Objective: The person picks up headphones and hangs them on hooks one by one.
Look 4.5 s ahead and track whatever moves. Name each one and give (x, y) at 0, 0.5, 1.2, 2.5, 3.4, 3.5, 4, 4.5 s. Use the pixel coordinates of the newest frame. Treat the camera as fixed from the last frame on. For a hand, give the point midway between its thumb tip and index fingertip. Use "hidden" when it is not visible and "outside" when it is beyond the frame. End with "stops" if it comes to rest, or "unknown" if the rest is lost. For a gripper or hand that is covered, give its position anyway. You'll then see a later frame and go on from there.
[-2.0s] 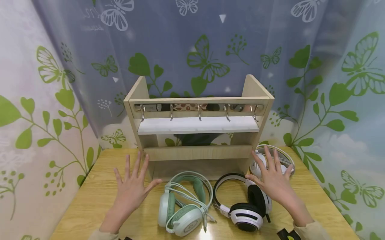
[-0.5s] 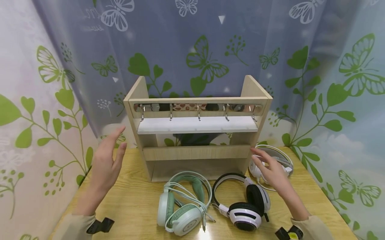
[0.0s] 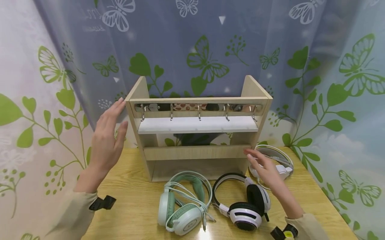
left hand: (130, 113) (138, 103) (142, 105) stops
right hand: (243, 151) (236, 153) (227, 154) (210, 162) (204, 166) (204, 167) (205, 171) (205, 174)

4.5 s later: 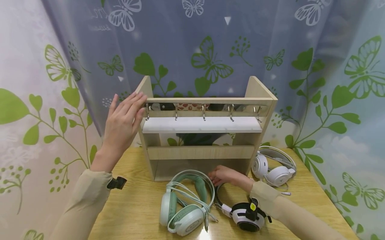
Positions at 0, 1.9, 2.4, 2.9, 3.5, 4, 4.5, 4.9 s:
right hand: (208, 174) (205, 172) (206, 176) (206, 179) (203, 178) (200, 171) stops

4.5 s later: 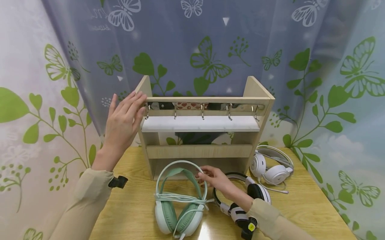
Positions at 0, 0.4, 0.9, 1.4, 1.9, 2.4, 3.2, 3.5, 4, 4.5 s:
mint green headphones: (181, 199) (181, 199) (183, 195) (185, 192) (186, 184) (188, 178) (188, 174) (187, 171) (185, 169) (183, 168)
right hand: (198, 169) (197, 168) (199, 165) (200, 161) (201, 154) (203, 149) (204, 145) (203, 143) (201, 140) (198, 139)

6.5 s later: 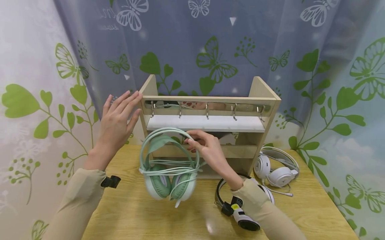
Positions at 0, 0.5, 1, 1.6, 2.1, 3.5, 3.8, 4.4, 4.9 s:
mint green headphones: (170, 165) (166, 163) (163, 162) (160, 158) (157, 156) (155, 152) (156, 151) (156, 148) (156, 147)
right hand: (186, 136) (182, 135) (180, 133) (178, 129) (176, 127) (173, 125) stops

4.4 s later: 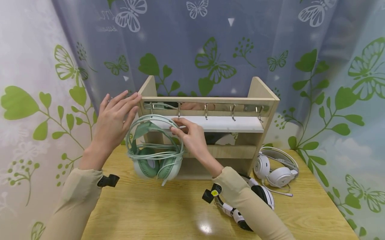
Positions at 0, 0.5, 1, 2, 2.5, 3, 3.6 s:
right hand: (172, 124) (173, 124) (177, 128) (183, 131) (189, 132) (202, 133) (216, 132)

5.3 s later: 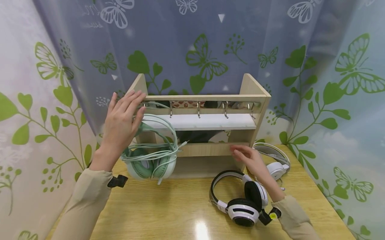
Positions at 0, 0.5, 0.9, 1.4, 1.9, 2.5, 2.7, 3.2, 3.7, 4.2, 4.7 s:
black and white headphones: (239, 198) (239, 198) (239, 198) (239, 198) (239, 198) (240, 198) (240, 198) (244, 201) (249, 204) (248, 204) (240, 197)
right hand: (230, 148) (234, 154) (237, 160) (241, 167) (241, 172) (239, 174) (239, 173) (241, 172) (240, 171) (242, 171) (244, 168)

